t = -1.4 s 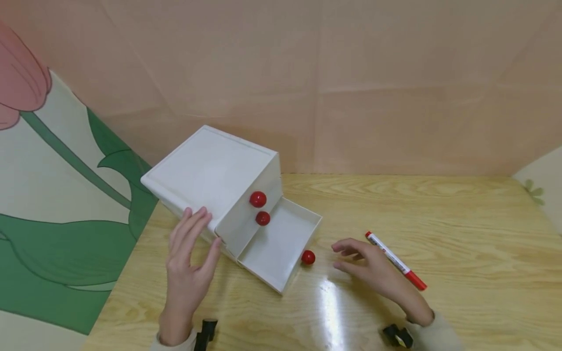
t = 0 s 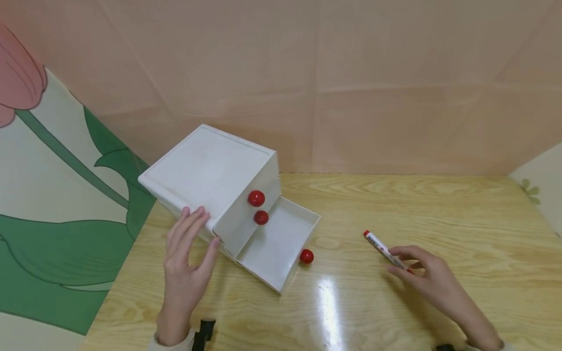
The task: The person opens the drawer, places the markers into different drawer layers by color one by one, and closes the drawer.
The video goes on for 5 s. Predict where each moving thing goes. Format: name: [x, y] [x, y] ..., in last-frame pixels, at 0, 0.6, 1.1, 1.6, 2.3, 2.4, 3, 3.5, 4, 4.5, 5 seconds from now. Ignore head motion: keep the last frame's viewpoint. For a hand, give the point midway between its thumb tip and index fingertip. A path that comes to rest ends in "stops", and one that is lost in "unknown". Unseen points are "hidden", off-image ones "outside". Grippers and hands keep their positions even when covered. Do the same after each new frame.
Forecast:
red-capped white marker: [393, 259] [393, 259] [393, 259] [396, 262] [393, 259] [392, 257] [386, 255] [379, 255] [370, 251] [355, 244] [336, 237]
right hand: [400, 263] [411, 267] [412, 273] [413, 276] [418, 268] [417, 267] [415, 261] [407, 257] [398, 252] [384, 244] [365, 234]

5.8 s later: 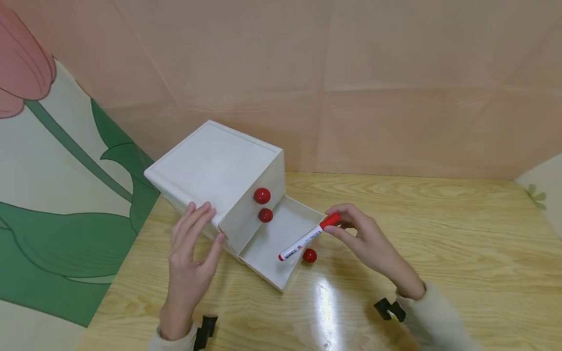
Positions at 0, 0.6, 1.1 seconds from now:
red-capped white marker: [309, 238] [294, 242] [289, 244]
right hand: [337, 224] [318, 223] [312, 221]

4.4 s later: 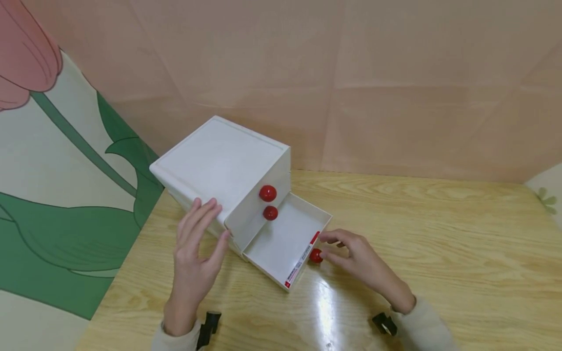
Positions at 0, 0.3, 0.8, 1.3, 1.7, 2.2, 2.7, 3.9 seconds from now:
white drawer with red knob: [286, 241] [286, 241] [287, 241] [283, 239] [281, 238] [273, 234] [268, 231] [264, 229]
right hand: [331, 247] [329, 254] [327, 258] [322, 256] [319, 254] [311, 247] [299, 239] [288, 231]

